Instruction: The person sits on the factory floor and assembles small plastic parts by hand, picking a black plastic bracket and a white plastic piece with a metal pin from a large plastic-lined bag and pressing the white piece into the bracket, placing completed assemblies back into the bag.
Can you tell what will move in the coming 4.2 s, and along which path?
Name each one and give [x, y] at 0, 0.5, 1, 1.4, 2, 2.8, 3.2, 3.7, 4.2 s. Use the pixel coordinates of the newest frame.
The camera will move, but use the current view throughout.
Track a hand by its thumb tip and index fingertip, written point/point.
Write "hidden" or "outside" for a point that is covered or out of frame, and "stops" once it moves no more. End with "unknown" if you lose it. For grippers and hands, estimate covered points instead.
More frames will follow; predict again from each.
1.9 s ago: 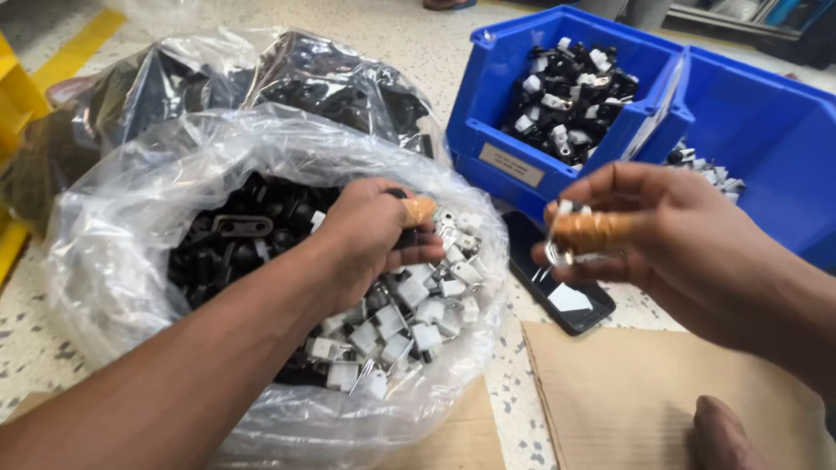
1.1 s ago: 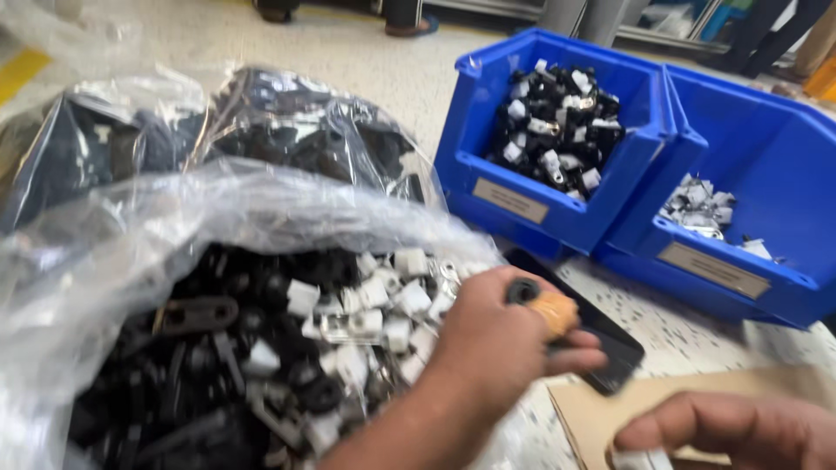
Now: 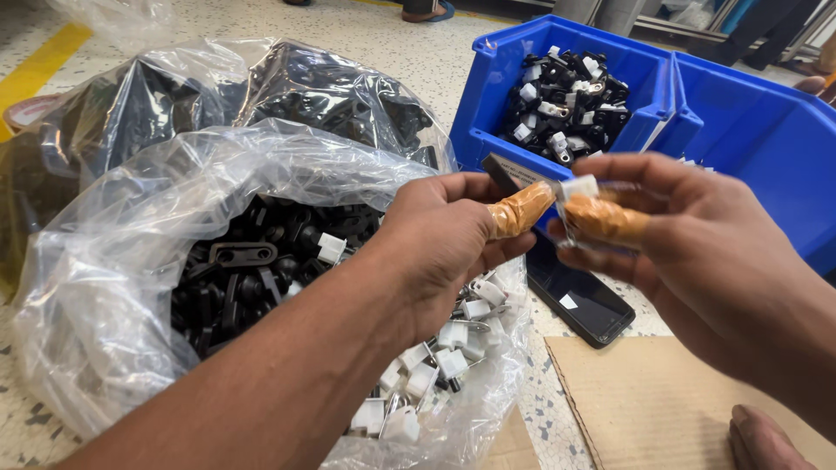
black plastic bracket: [503, 178] [519, 180] [556, 165] [585, 197] [575, 235] [595, 261] [580, 243] [589, 254] [605, 258]
white plastic piece with metal pin: [577, 193] [564, 194] [590, 182] [586, 228] [595, 186] [601, 235] [578, 216] [600, 230] [615, 234]
left hand: [522, 215]/[528, 202] [535, 218]/[537, 199] [545, 195]/[544, 177] [559, 177]/[555, 180] [555, 215]/[562, 199] [584, 204]/[590, 232] [563, 200]/[572, 216] [589, 203]/[592, 220] [600, 208]/[601, 227]
right hand: [595, 220]/[588, 182] [577, 224]/[558, 195] [617, 207]/[588, 186] [624, 204]/[585, 195] [610, 213]/[597, 186] [636, 201]/[596, 198] [609, 195]/[569, 207] [617, 173]/[565, 200] [617, 176]/[572, 196]

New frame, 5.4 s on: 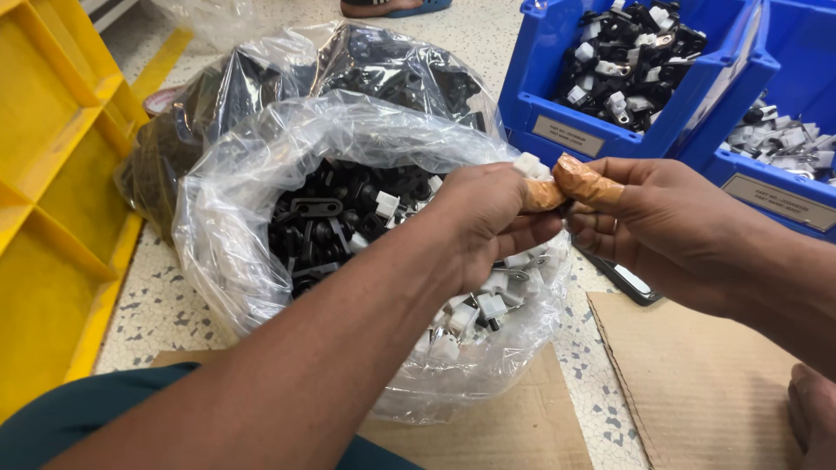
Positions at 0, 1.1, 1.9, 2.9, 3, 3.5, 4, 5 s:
black plastic bracket: [559, 206] [516, 210] hidden hidden hidden hidden hidden hidden
white plastic piece with metal pin: [530, 168] [508, 166] hidden hidden hidden hidden hidden hidden
black plastic bracket: hidden hidden hidden [377, 133] [383, 139] [393, 142] [445, 180] [463, 116]
white plastic piece with metal pin: hidden hidden hidden hidden hidden [430, 202] [503, 143] [482, 123]
left hand: [544, 193]/[555, 192] [518, 191]/[521, 200] [345, 187]/[350, 164] [376, 116]/[383, 120] [374, 125]/[385, 122] [381, 139]/[385, 144] [436, 165]/[444, 172] [450, 140]/[456, 125]
right hand: [573, 172]/[555, 195] [537, 155]/[509, 171] [399, 240]/[385, 211] [431, 244]/[423, 234] [428, 236]/[436, 206] [432, 217]/[436, 201] [520, 149]/[512, 141] [492, 140]/[480, 122]

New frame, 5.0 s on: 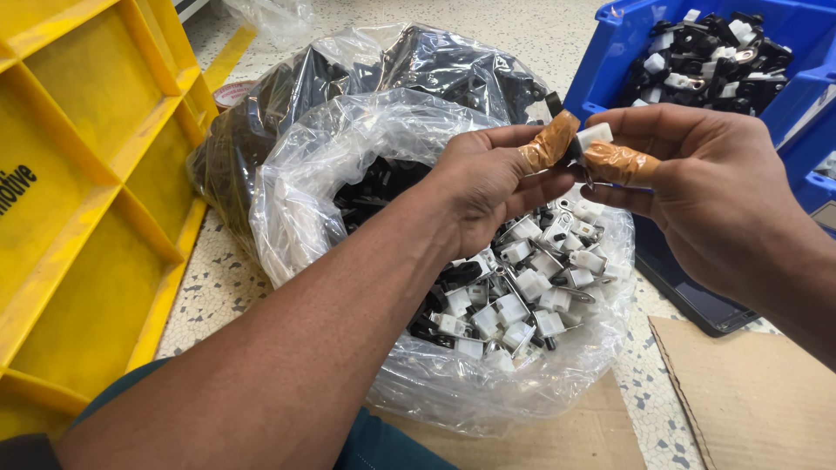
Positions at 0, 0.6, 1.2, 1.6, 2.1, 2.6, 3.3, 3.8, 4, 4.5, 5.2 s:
black plastic bracket: [563, 128] [572, 155] [561, 141] [588, 193] [587, 176] [614, 185] [622, 194] [550, 172] [594, 195] [628, 195] [652, 241]
white plastic piece with metal pin: [594, 137] [596, 139] [572, 103] [596, 166] [586, 150] [618, 160] [631, 168] [574, 166] [555, 165] [590, 164] [631, 192]
left hand: [549, 153]/[550, 137] [556, 141]/[568, 168] [545, 141]/[558, 113] [576, 144]/[585, 165] [565, 138]/[574, 145] [593, 138]/[603, 153] [598, 149]/[612, 167] [599, 184]/[577, 166] [584, 181]/[589, 169] [605, 186]/[615, 195] [647, 222]/[652, 211]
right hand: [607, 156]/[589, 135] [611, 151]/[598, 139] [602, 142]/[584, 133] [629, 129]/[598, 128] [606, 127]/[578, 131] [622, 128]/[587, 137] [635, 118]/[596, 126] [633, 174]/[604, 177] [632, 143]/[592, 171] [640, 161]/[617, 174] [669, 186]/[629, 179]

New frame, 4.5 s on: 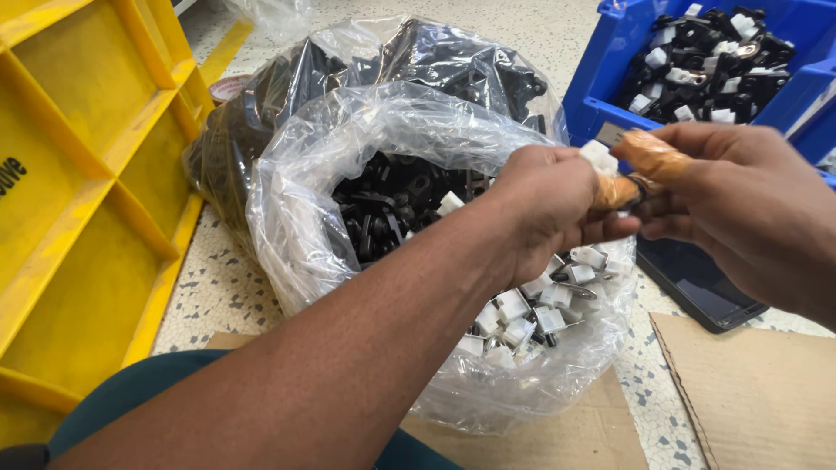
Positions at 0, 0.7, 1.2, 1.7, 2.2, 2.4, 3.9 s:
black plastic bracket: [636, 191] [660, 238] [617, 198] [595, 179] outside hidden hidden
white plastic piece with metal pin: [598, 158] [637, 185] [643, 187] [624, 171] outside outside outside
left hand: [613, 181]/[623, 191] [657, 219]/[661, 207] [659, 220]/[653, 186] [633, 212]/[631, 182] [415, 202]/[426, 184] [422, 247]/[421, 204] [584, 195]/[585, 199]
right hand: [648, 156]/[623, 170] [679, 182]/[637, 175] [694, 187]/[648, 204] [708, 174]/[659, 180] [708, 78]/[666, 79] [442, 218]/[452, 186] [626, 222]/[610, 187]

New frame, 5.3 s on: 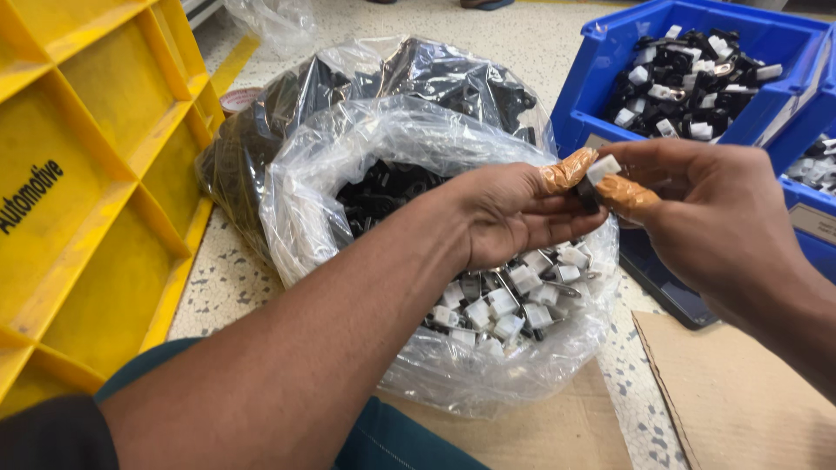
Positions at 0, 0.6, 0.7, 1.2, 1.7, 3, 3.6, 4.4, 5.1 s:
black plastic bracket: [587, 193] [597, 170] [589, 192] [596, 217] [615, 202] [603, 193] [614, 205] [647, 214] [724, 27]
white plastic piece with metal pin: [602, 170] [602, 140] [604, 174] [596, 192] [634, 182] [610, 171] [581, 166] [615, 173] [743, 28]
left hand: [583, 174]/[591, 187] [574, 153]/[588, 147] [578, 156]/[589, 172] [582, 178]/[600, 190] [592, 160]/[596, 172] [604, 160]/[598, 178] [586, 196]/[599, 183] [628, 206]/[627, 192] [468, 178]/[455, 173]
right hand: [613, 190]/[610, 157] [639, 173]/[607, 167] [644, 161]/[607, 158] [642, 161]/[608, 179] [653, 169]/[619, 159] [641, 185]/[613, 196] [636, 185]/[615, 181] [638, 154]/[608, 165] [672, 74]/[651, 92]

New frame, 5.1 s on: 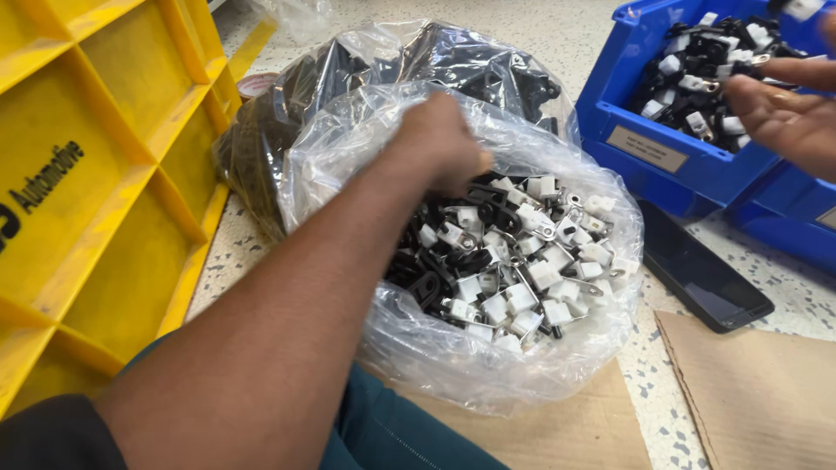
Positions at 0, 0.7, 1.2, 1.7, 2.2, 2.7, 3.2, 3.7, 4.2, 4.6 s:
black plastic bracket: hidden [520, 162] [592, 163] outside [751, 341] [748, 332] [761, 321] [748, 320] [770, 325] [764, 321]
white plastic piece with metal pin: hidden [544, 189] outside hidden hidden hidden hidden outside hidden hidden
left hand: [490, 168]/[475, 163] [513, 190]/[518, 174] [599, 171]/[602, 176] outside [756, 362]/[758, 353] [762, 343]/[751, 337] [766, 340]/[761, 335] [745, 337]/[746, 331] [775, 344]/[768, 337] [762, 347]/[752, 331]
right hand: [717, 58]/[692, 79] [550, 204]/[548, 183] outside outside outside outside outside outside outside outside

